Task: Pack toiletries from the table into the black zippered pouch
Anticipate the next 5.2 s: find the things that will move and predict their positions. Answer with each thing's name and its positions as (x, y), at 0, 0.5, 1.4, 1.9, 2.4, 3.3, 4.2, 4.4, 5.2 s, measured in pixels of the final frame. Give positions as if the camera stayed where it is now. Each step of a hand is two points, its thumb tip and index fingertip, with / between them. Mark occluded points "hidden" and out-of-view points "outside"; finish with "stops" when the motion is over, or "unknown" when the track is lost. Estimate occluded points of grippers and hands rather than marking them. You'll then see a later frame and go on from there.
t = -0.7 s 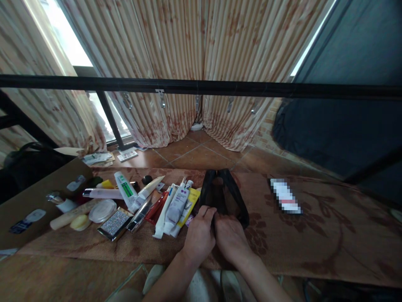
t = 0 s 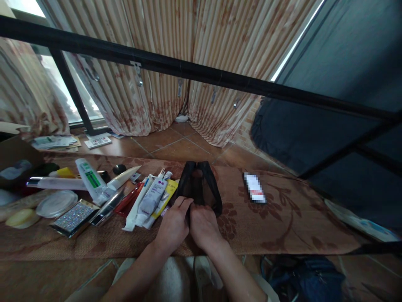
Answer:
white and lavender squeeze tube: (152, 198) (152, 198) (152, 198) (152, 198) (152, 198) (142, 196) (115, 185) (120, 188) (100, 198)
left hand: (183, 217)/(195, 201) (184, 215)/(194, 201) (182, 215)/(196, 195) (149, 192)/(152, 178) (140, 195)/(141, 192) (146, 206)/(150, 192) (125, 190)/(125, 190) (130, 192)/(126, 191) (165, 214)/(166, 199)

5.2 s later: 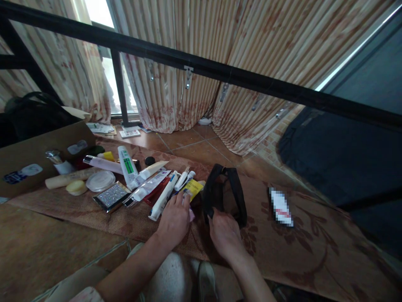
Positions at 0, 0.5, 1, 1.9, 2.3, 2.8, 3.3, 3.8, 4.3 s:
left hand: (188, 211)/(190, 196) (181, 207)/(187, 195) (181, 212)/(184, 195) (191, 211)/(190, 195) (192, 205)/(192, 193) (166, 189)/(165, 187) (166, 194)/(164, 190) (165, 193)/(163, 189) (183, 198)/(184, 192)

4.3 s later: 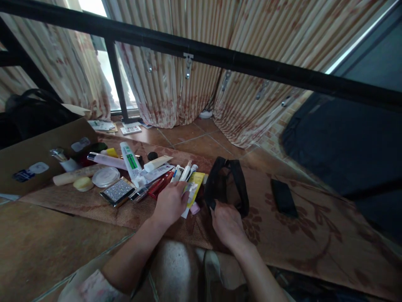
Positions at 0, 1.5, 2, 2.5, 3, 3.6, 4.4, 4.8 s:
left hand: (187, 192)/(188, 186) (202, 203)/(205, 197) (201, 203)/(205, 199) (202, 204)/(205, 201) stops

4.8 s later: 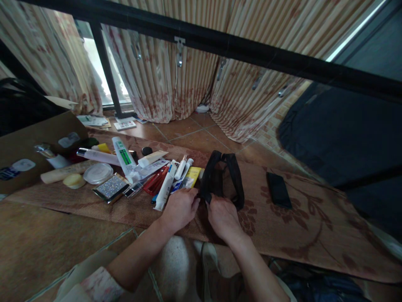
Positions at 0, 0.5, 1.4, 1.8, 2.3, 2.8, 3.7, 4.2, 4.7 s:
yellow and white flat packet: (192, 178) (192, 178) (192, 178) (190, 177) (189, 175) (180, 168) (171, 169) (165, 167) (165, 167)
left hand: (197, 200)/(200, 198) (196, 198)/(198, 197) (190, 194)/(192, 189) (188, 194)/(190, 186) (184, 196)/(185, 181) (185, 178)/(183, 184) (177, 176)/(169, 165) (196, 183)/(195, 168) unknown

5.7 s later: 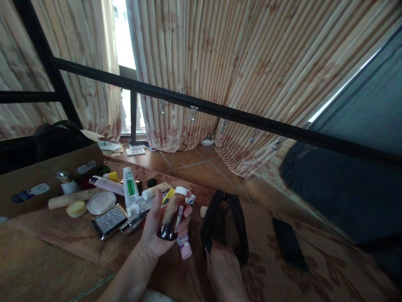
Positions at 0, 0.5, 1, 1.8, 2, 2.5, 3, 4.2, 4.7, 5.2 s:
amber bottle with white cap: (172, 215) (170, 213) (181, 216) (182, 217) (184, 216) (184, 216) (184, 216) (170, 217) (174, 215) (177, 216)
left hand: (164, 191)/(191, 198) (173, 200)/(181, 201) (180, 200)/(195, 209) (184, 203)/(194, 206) (184, 204)/(193, 203) (188, 214)/(194, 201) (190, 233)/(195, 199) (168, 217)/(180, 206) (171, 215)/(181, 203) (174, 217)/(184, 204)

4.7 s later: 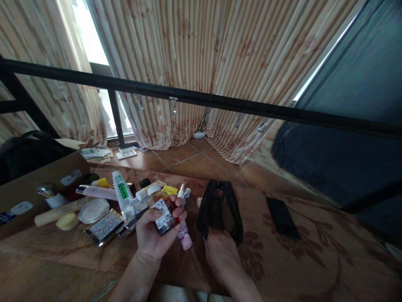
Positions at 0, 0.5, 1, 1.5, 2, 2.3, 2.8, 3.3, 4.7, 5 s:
amber bottle with white cap: (161, 212) (164, 213) (167, 213) (168, 213) (171, 213) (173, 214) stops
left hand: (161, 213)/(171, 199) (164, 214)/(174, 200) (169, 215)/(179, 200) (171, 213)/(179, 200) (174, 214)/(182, 201) (176, 215)/(184, 203) (177, 215)/(185, 203) (178, 215)/(186, 203) stops

